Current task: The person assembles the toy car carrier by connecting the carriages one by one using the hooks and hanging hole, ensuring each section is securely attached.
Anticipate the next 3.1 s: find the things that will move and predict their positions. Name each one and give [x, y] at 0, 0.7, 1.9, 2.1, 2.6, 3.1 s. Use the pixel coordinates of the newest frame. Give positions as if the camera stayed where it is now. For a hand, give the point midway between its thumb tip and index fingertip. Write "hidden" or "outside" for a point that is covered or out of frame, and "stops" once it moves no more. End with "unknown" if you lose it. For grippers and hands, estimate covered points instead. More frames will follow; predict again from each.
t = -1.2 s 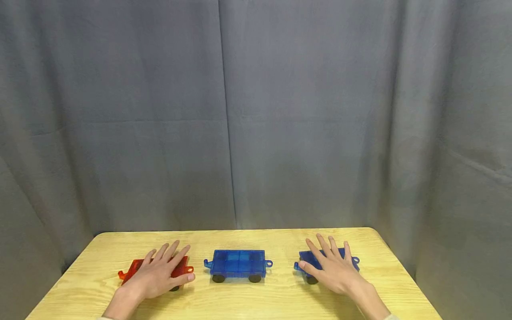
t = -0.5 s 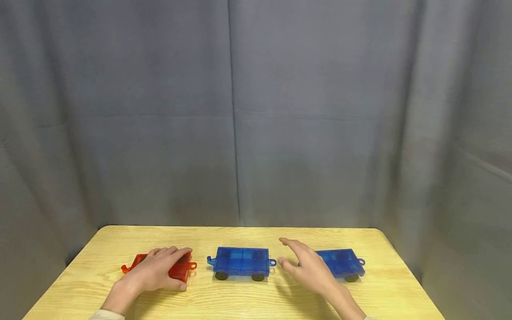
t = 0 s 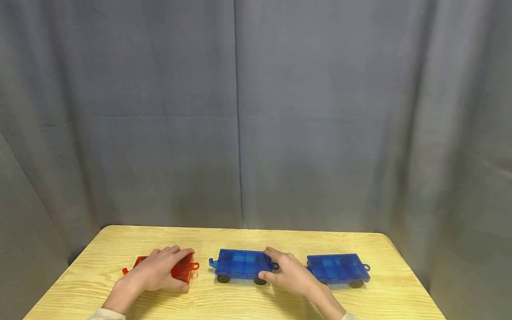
red toy carriage: [162, 268] [170, 263] [174, 263] [175, 264] [175, 266] [174, 268]
left hand: [196, 263] [203, 257] [208, 256] [208, 257] [208, 260] [208, 261]

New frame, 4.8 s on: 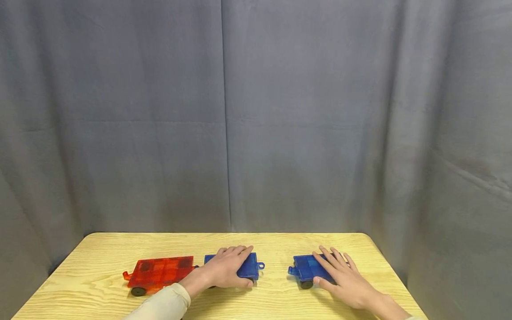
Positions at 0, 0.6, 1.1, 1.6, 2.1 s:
blue toy carriage: [322, 268] [315, 267] [300, 267] hidden hidden
right hand: [314, 260] [306, 258] [292, 260] unknown

